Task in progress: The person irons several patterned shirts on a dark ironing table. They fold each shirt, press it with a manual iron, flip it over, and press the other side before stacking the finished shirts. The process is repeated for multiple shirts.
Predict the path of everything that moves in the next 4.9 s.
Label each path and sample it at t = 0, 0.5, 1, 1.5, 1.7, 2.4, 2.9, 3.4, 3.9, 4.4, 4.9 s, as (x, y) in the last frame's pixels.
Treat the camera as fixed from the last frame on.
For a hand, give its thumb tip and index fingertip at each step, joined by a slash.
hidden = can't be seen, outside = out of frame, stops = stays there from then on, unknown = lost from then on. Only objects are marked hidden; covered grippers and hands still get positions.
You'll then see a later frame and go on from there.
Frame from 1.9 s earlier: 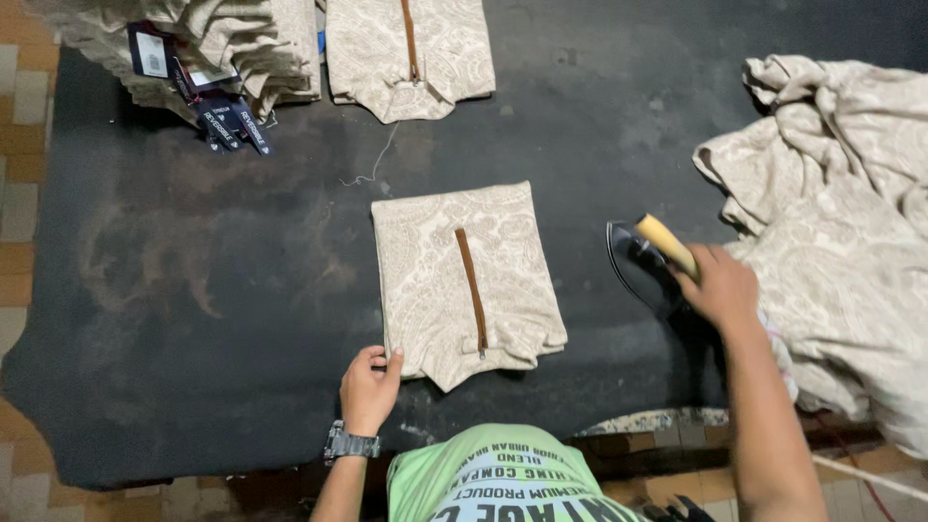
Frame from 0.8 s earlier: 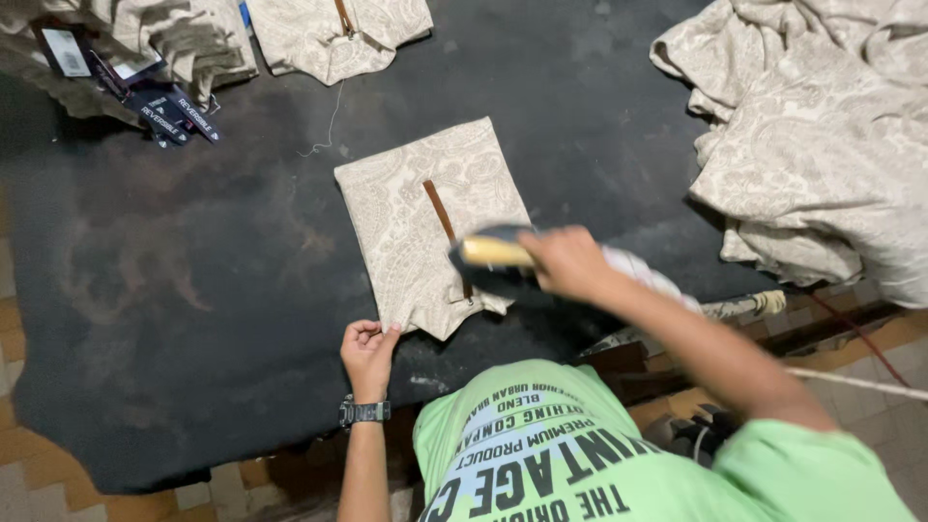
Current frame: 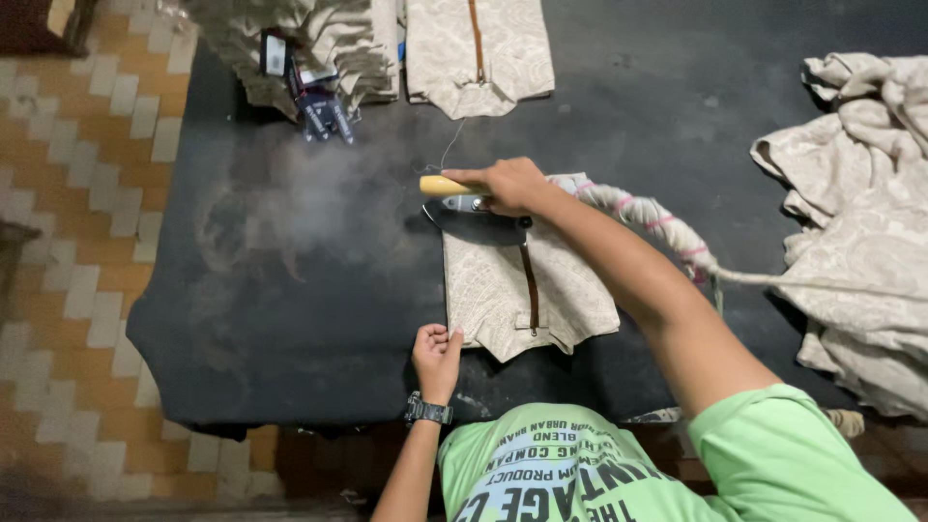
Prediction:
black iron with wooden handle: (474, 207) (503, 309) (542, 203) (540, 253) (568, 327) (741, 251) stops
beige paisley zip-neck shirt: (525, 273) (525, 273) (525, 273) (525, 273) (525, 273) (521, 256) (528, 263) outside (487, 36) (481, 18) (481, 18)
left hand: (459, 333)/(447, 333) (431, 328)/(421, 330) (438, 196)/(430, 212) (432, 194)/(428, 203) (457, 249)/(436, 232) (467, 307)/(438, 291) (476, 275)/(477, 272) outside (422, 47)/(411, 46) (451, 106)/(421, 85) (504, 248)/(483, 225)
right hand: (490, 202)/(445, 167) (523, 307)/(469, 293) (559, 211)/(522, 166) (574, 256)/(528, 216) (603, 340)/(557, 322) (624, 274)/(641, 256) (591, 255)/(586, 261) outside (557, 34)/(559, 39) (532, 171)/(544, 155) (712, 236)/(727, 222)

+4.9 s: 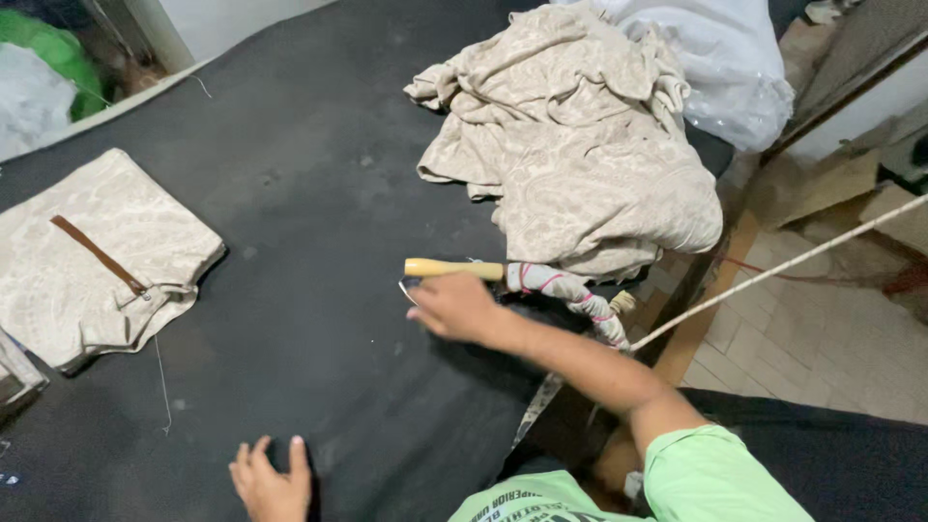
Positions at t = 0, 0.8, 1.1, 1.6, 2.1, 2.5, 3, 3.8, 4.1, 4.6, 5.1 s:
beige paisley zip-neck shirt: (602, 188) (620, 174) (630, 106) (320, 424) outside (213, 385) (281, 402) (290, 437) (334, 469) (338, 444) (320, 464)
left hand: (300, 443)/(267, 440) (417, 490)/(388, 492) (412, 465)/(388, 460) outside/(263, 506) outside (127, 453)/(104, 436) (125, 494)/(109, 492) outside outside outside (280, 521)/(261, 517)
right hand: (419, 317)/(420, 299) (572, 144)/(577, 130) (654, 14)/outside outside outside (384, 345)/(381, 343) (462, 481)/(464, 477) (485, 428)/(475, 430) (495, 404)/(475, 413) (526, 369)/(531, 369) (443, 306)/(440, 275)

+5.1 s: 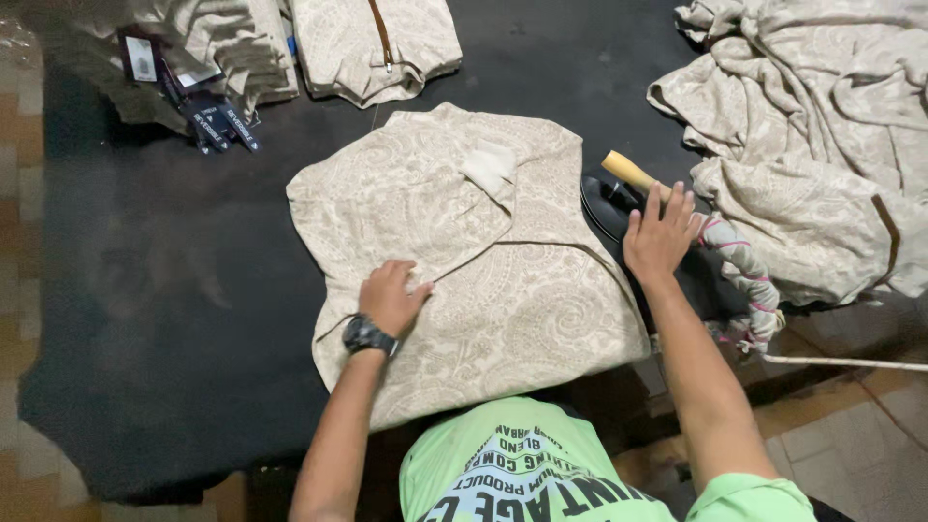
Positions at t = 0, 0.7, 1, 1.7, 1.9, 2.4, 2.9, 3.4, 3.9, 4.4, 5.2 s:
beige paisley zip-neck shirt: (464, 268) (447, 263) (443, 241) (453, 230) (451, 226) (437, 245) (434, 262) (449, 261) (449, 271) (453, 268) (449, 260)
left hand: (423, 284)/(409, 272) (346, 186)/(335, 181) (383, 113)/(367, 120) (392, 123)/(377, 116) (444, 208)/(425, 199) (249, 238)/(260, 235) (274, 264)/(244, 259) (280, 254)/(267, 251) (284, 253)/(277, 244) (278, 245)/(262, 232) (376, 252)/(364, 240)
right hand: (633, 219)/(655, 189) (517, 129)/(522, 127) (436, 107)/(465, 115) (460, 98)/(464, 91) (530, 125)/(540, 128) (556, 158)/(558, 149) (558, 148)/(561, 142) (472, 209)/(468, 176) (384, 242)/(373, 216) (357, 267)/(336, 239) (407, 201)/(408, 182)

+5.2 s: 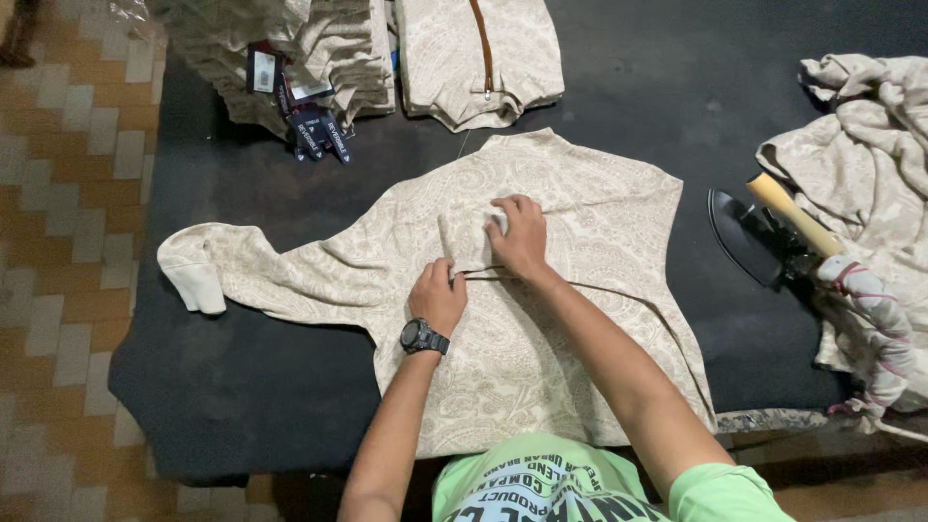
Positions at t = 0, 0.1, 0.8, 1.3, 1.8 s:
left hand: (458, 272)/(449, 259) (457, 276)/(454, 261) (236, 275)/(232, 275) (475, 304)/(472, 283) (385, 219)/(381, 213)
right hand: (492, 225)/(497, 206) (464, 239)/(463, 220) (525, 321)/(525, 303) (655, 238)/(599, 225) (651, 302)/(633, 271)

